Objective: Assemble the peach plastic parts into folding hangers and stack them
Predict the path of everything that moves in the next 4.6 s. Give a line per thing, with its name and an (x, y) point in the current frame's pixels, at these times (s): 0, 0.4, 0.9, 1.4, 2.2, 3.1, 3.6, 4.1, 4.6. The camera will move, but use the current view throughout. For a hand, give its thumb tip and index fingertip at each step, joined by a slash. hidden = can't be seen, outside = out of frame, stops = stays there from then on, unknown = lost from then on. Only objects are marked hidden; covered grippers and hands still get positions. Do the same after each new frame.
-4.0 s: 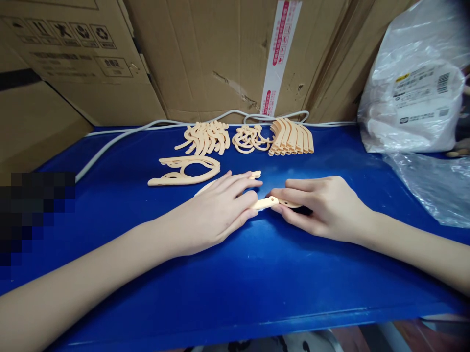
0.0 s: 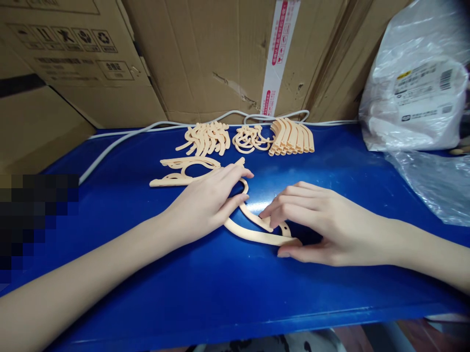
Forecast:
peach folding hanger: (246, 215) (245, 214) (246, 206) (248, 206) (261, 210) (258, 198) (253, 200) (202, 164) (190, 168)
left hand: (247, 194)/(252, 180) (248, 196)/(251, 182) (240, 189)/(257, 185) (243, 190)/(258, 189) (234, 197)/(256, 185) (250, 215)/(256, 180) (255, 221)/(256, 185) (205, 176)/(205, 140) (191, 178)/(195, 142)
right hand: (277, 250)/(271, 232) (282, 246)/(273, 245) (285, 211)/(274, 216) (281, 200)/(276, 198) (274, 210)/(266, 185) (279, 223)/(266, 169) (279, 219)/(264, 172) (282, 205)/(267, 173) (282, 207)/(268, 176)

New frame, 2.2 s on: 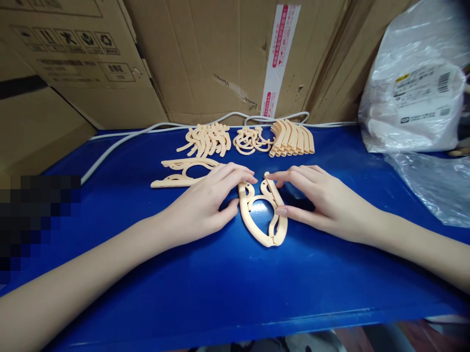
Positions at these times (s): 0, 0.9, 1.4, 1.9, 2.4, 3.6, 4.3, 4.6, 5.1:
peach folding hanger: (263, 211) (259, 200) (254, 201) (204, 166) (192, 169) (190, 169) stops
left hand: (236, 198)/(257, 187) (252, 216)/(258, 181) (257, 222)/(258, 187) (207, 177)/(207, 142) (193, 179)/(197, 143) (174, 183)/(182, 145) (175, 182)/(183, 147) (172, 181)/(179, 148) (167, 181)/(178, 144)
right hand: (276, 211)/(268, 186) (281, 224)/(267, 170) (281, 220)/(265, 173) (283, 207)/(269, 174) stops

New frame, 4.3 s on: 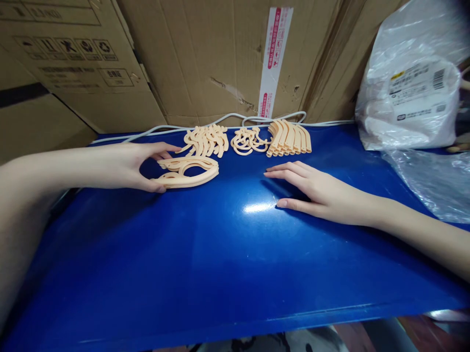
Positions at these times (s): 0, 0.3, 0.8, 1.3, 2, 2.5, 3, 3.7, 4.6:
long peach hanger arm: hidden hidden hidden hidden hidden hidden (312, 140) (250, 207) (250, 205)
long peach hanger arm: hidden hidden hidden hidden hidden hidden (308, 139) (249, 199) (250, 200)
left hand: (171, 183)/(179, 149) (168, 183)/(176, 150) (164, 183)/(175, 147) (232, 179)/(239, 152) (245, 203)/(247, 177) (241, 203)/(244, 177) (240, 202)/(243, 177) (247, 213)/(243, 195) (243, 210)/(235, 204)
right hand: (278, 207)/(262, 178) (279, 208)/(262, 178) (278, 208)/(263, 178) (277, 206)/(263, 176) (276, 205)/(263, 178) (308, 138)/(302, 136) (304, 136)/(316, 137) (267, 217)/(272, 218) (265, 214)/(263, 204)

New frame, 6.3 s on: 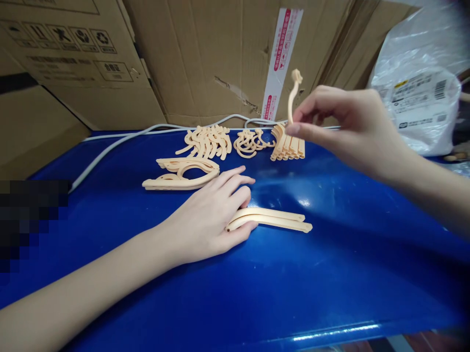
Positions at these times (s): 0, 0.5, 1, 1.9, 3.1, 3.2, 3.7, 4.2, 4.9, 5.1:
peach hanger hook: (292, 98) (285, 178) (281, 186) stops
small peach hanger clip: hidden hidden hidden hidden (233, 128) (255, 160) (260, 186) stops
small peach hanger clip: hidden hidden hidden hidden hidden hidden hidden (213, 140) (236, 118) (267, 165)
left hand: (255, 222)/(243, 218) (256, 220)/(245, 216) (258, 222)/(249, 215) (269, 215)/(245, 201) (222, 141)/(210, 151) (243, 168)/(227, 177) (236, 165)/(218, 172) (217, 147)/(205, 150) (243, 133)/(225, 139) (268, 179)/(250, 189)
right hand: (284, 132)/(294, 135) (292, 200)/(291, 201) (291, 201)/(289, 203) (288, 201)/(286, 199) (304, 191)/(297, 193) (305, 190)/(298, 195) (305, 191)/(299, 197) (308, 190)/(300, 196) (316, 192)/(307, 198) (312, 193)/(306, 198)

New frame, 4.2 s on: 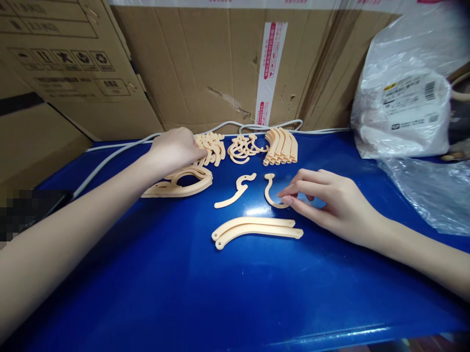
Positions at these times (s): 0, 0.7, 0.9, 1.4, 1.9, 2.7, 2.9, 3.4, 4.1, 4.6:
small peach hanger clip: (202, 150) (220, 131) (247, 175) (242, 190) (241, 190) (241, 189) (242, 189) (243, 188) stops
left hand: (206, 156)/(195, 159) (225, 144)/(211, 149) (248, 188)/(233, 197) (241, 201)/(222, 208) (236, 216)/(239, 210) (231, 212)/(237, 200) (233, 213)/(238, 200) (236, 215)/(237, 201) (239, 232)/(248, 227) (238, 237)/(234, 236)
right hand: (286, 199)/(281, 203) (292, 201)/(287, 206) (289, 201)/(285, 206) (276, 198)/(268, 189) (261, 212)/(250, 186) (266, 210)/(253, 187) (268, 209)/(253, 187) (270, 205)/(257, 183) (282, 183)/(267, 184) (281, 184)/(271, 182)

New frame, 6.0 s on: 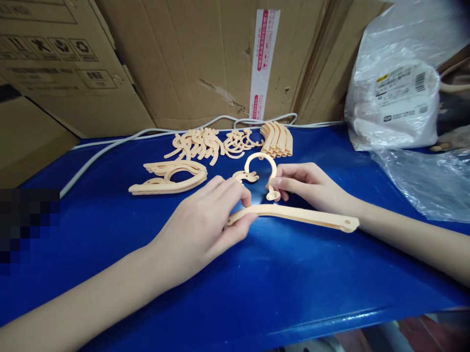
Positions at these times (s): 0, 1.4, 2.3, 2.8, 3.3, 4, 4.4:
long peach hanger arm: (290, 213) (227, 203) (234, 202) (240, 202) (244, 203) (254, 208) (254, 207)
peach hanger hook: (266, 172) (270, 173) (274, 168) (280, 164) (280, 168) (278, 175) (279, 175)
left hand: (252, 212)/(246, 215) (246, 217)/(226, 212) (240, 205)/(240, 204) (244, 206)/(244, 203) (245, 208)/(248, 200) (244, 215)/(254, 200) (240, 214)/(250, 201)
right hand: (267, 183)/(273, 195) (271, 186)/(273, 180) (271, 181)/(273, 167) (276, 177)/(281, 173) (274, 184)/(275, 177) (274, 191)/(278, 184) (276, 189)/(265, 164)

